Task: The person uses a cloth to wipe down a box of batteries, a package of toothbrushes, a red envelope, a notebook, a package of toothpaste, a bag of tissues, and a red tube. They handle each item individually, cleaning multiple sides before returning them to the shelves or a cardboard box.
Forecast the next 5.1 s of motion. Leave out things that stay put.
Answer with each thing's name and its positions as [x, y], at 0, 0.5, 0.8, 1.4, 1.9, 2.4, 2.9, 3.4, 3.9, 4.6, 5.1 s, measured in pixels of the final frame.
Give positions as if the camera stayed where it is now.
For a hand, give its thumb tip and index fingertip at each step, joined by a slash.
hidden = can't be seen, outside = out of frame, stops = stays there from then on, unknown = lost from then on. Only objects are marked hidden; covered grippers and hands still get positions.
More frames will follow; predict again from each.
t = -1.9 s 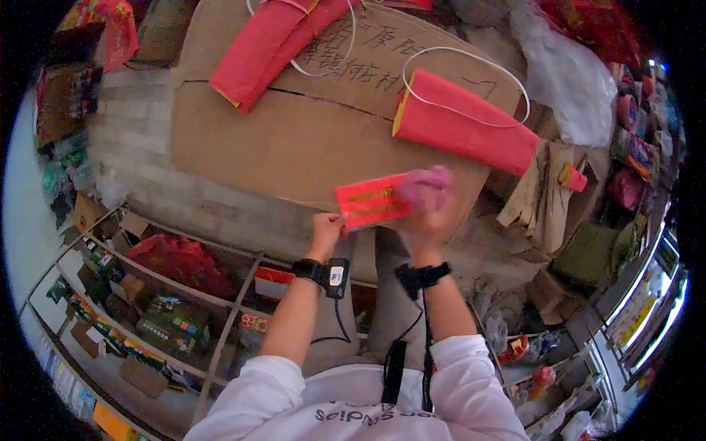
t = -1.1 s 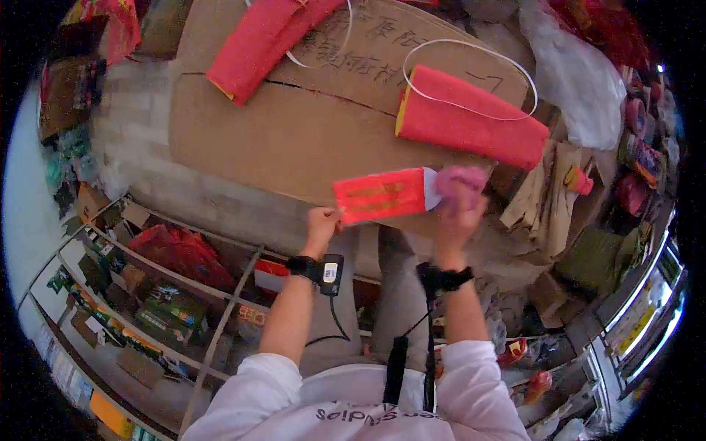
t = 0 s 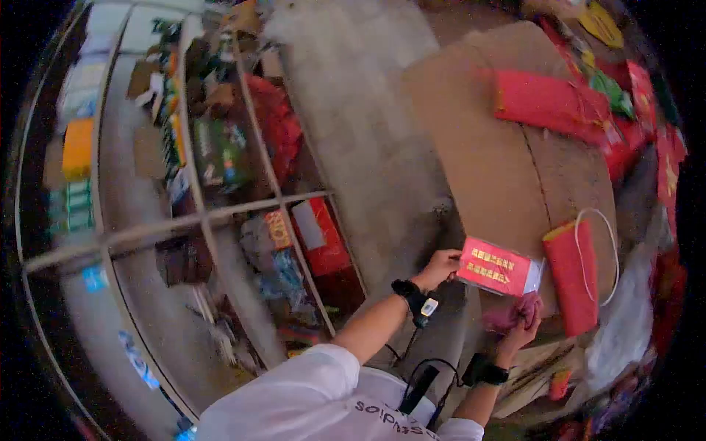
red envelope pack with gold lettering: [500, 268] [294, 256] [212, 308] [221, 280] [222, 285] stops
pink cleaning cloth: [518, 313] [492, 281] [400, 256] [261, 271] [273, 261] [186, 329] [221, 270] [283, 217] [261, 220] [248, 220] [170, 346]
white notebook with green spine: hidden [193, 307] [193, 307] [193, 307] [193, 307] [193, 307] [193, 307] [193, 307] [208, 299] [173, 310] [135, 322]
left hand: [462, 262]/[463, 258] [302, 298]/[303, 294] [254, 329]/[252, 321] [239, 311]/[238, 305] [236, 337]/[233, 330] [198, 341]/[197, 333] [253, 339]/[258, 337] [220, 320]/[222, 314] [222, 307]/[227, 307] [206, 326]/[208, 331] [198, 354]/[196, 332]
right hand: [522, 317]/[533, 305] [494, 272]/[494, 253] [408, 249]/[397, 243] [248, 262]/[256, 253] [267, 253]/[252, 238] [189, 333]/[179, 322] [206, 259]/[203, 239] [276, 199]/[276, 186] [252, 207]/[260, 190] [234, 202]/[239, 185] [189, 354]/[170, 359]

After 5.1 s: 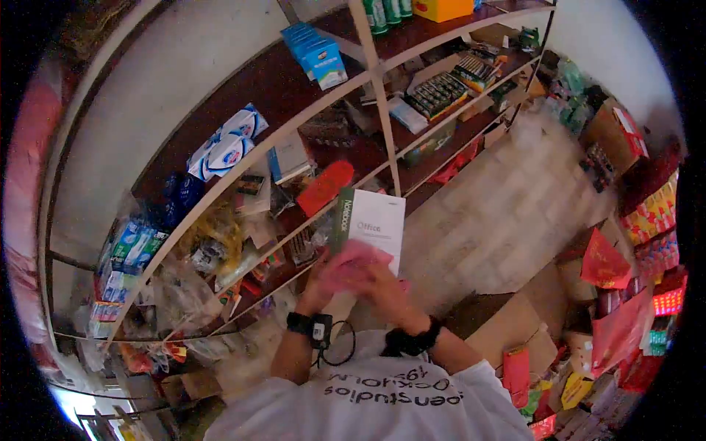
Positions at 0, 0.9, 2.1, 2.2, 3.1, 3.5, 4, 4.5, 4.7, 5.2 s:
pink cleaning cloth: [355, 266] [436, 252] [416, 243] [417, 242] [325, 302] [285, 326] [209, 363] [190, 370] [176, 360] [153, 342]
white notebook with green spine: [370, 229] [400, 265] hidden hidden [293, 160] [293, 160] [293, 160] hidden hidden hidden
left hand: [337, 270]/[340, 246] [361, 294]/[368, 265] [289, 192]/[287, 183] [300, 189]/[299, 187] [312, 290]/[305, 285] [258, 309]/[256, 305] [210, 393]/[209, 390] [214, 419]/[215, 417] [198, 415]/[200, 413] [157, 389]/[157, 388]
right hand: [364, 289]/[350, 276] [437, 251]/[443, 232] [440, 235]/[424, 224] [437, 235]/[425, 223] [323, 287]/[322, 277] [282, 317]/[278, 309] [201, 355]/[203, 352] [181, 362]/[183, 362] [167, 351]/[170, 352] [144, 334]/[149, 336]

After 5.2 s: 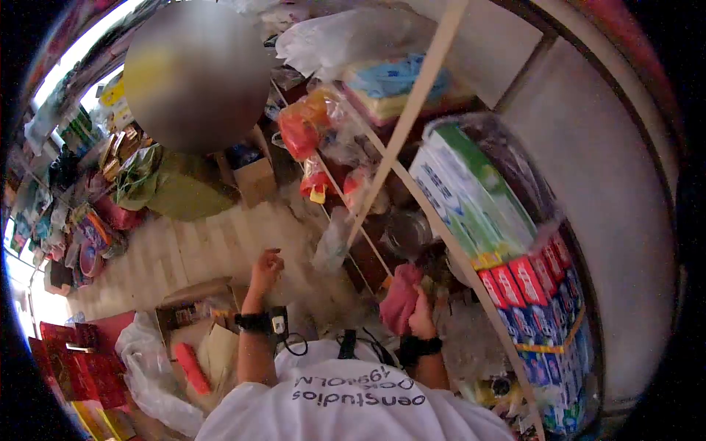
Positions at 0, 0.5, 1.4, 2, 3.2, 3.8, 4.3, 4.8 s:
pink cleaning cloth: [400, 298] [365, 253] [337, 274] [422, 301] [481, 182] [473, 239] [368, 286] [324, 223]
left hand: [279, 257]/[279, 251] [270, 161]/[276, 158] [366, 96]/[387, 85] [291, 130]/[290, 120] [427, 151]/[445, 148] [420, 150]/[425, 156] [358, 189]/[375, 176] [285, 199]/[305, 179]
right hand: [417, 280]/[406, 278] [384, 241]/[381, 238] [348, 269]/[358, 273] [420, 304]/[440, 311] [451, 189]/[458, 170] [458, 233]/[470, 233] [388, 288]/[403, 282] [328, 219]/[356, 213]

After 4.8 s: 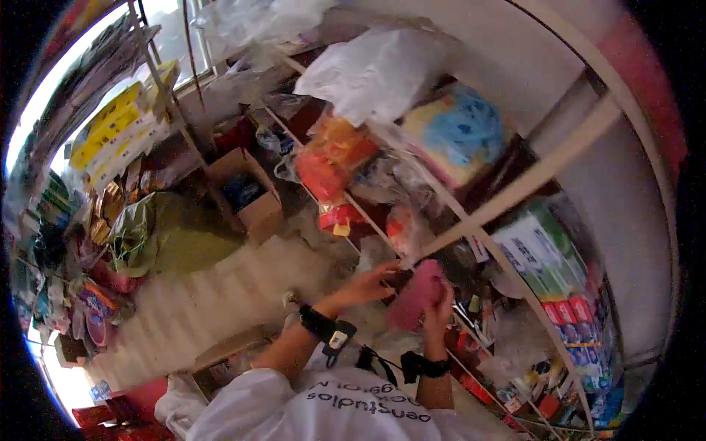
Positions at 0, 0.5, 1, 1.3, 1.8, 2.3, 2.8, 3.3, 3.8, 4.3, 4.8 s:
pink cleaning cloth: [416, 294] [265, 212] [210, 198] [180, 169] [164, 156] [103, 152] [109, 105] [117, 102] [113, 106] [109, 109] [76, 165]
left hand: [391, 291]/[399, 261] [267, 204]/[269, 193] [199, 184]/[209, 186] [173, 169]/[179, 167] [159, 154]/[158, 152] [103, 163]/[99, 151] [110, 111]/[112, 99] [120, 103]/[125, 91] [109, 110]/[113, 98] [110, 123]/[114, 105] [77, 157]/[76, 154]
right hand: [425, 293]/[442, 276] [264, 223]/[270, 193] [214, 203]/[218, 177] [184, 166]/[190, 151] [164, 148]/[169, 146] [126, 140]/[130, 136] [121, 118]/[124, 101] [125, 119]/[127, 106] stops

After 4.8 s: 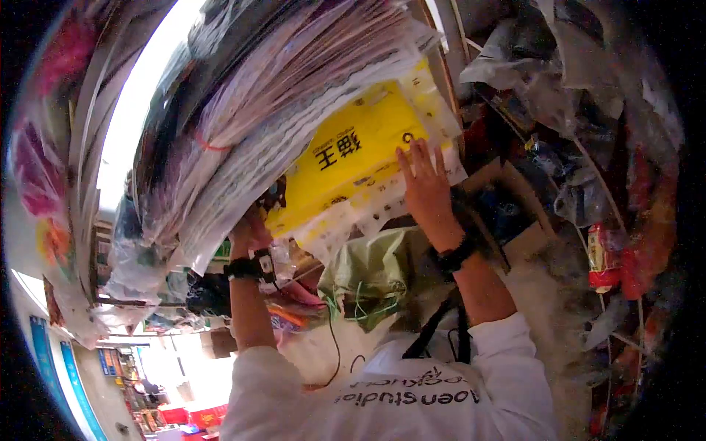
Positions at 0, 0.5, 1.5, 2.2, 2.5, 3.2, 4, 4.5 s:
pink cleaning cloth: [256, 225] [298, 209] [264, 241] [271, 273] [276, 283] [292, 283] [282, 277] [271, 212]
left hand: [253, 212]/[248, 204] [290, 227]/[297, 211] [262, 235]/[256, 216] [250, 265]/[252, 245] [257, 276]/[260, 269] [292, 283]/[289, 264] [250, 265]/[249, 260] [253, 246]/[252, 229]
right hand: [416, 175]/[402, 148] [350, 194]/[354, 161] [295, 253]/[286, 228] [274, 274]/[272, 259] [290, 284]/[289, 277] [295, 302]/[301, 285] [305, 265]/[310, 254] [303, 206]/[291, 191]

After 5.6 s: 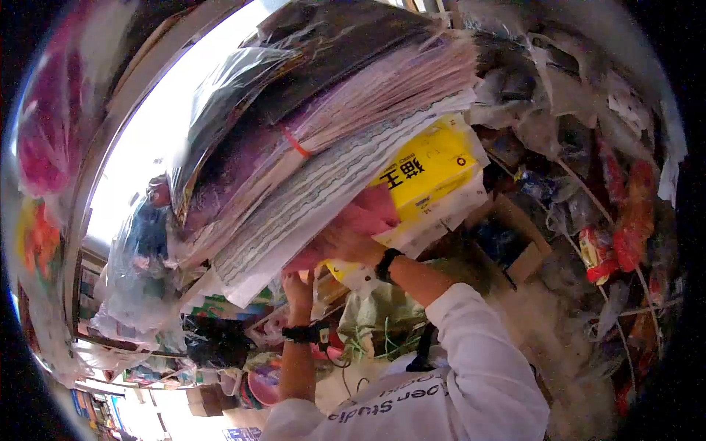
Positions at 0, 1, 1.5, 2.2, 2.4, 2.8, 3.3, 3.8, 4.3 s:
pink cleaning cloth: [353, 223] [375, 212] [443, 152] [353, 221] [352, 290] [289, 408] [271, 410] [251, 395] [274, 406]
left hand: [312, 267]/[302, 258] [295, 268]/[283, 258] [301, 265]/[298, 249] [315, 340]/[299, 325] [305, 374]/[301, 364] [285, 410]/[289, 403] [267, 412]/[266, 406] [243, 396]/[243, 394] [270, 408]/[271, 403]
right hand: [331, 251]/[320, 239] [353, 245]/[340, 226] [430, 166]/[440, 148] [354, 240]/[358, 233] [353, 284]/[351, 278] [285, 410]/[281, 400] [264, 400]/[266, 400] [239, 382]/[245, 386] [265, 393]/[269, 394]

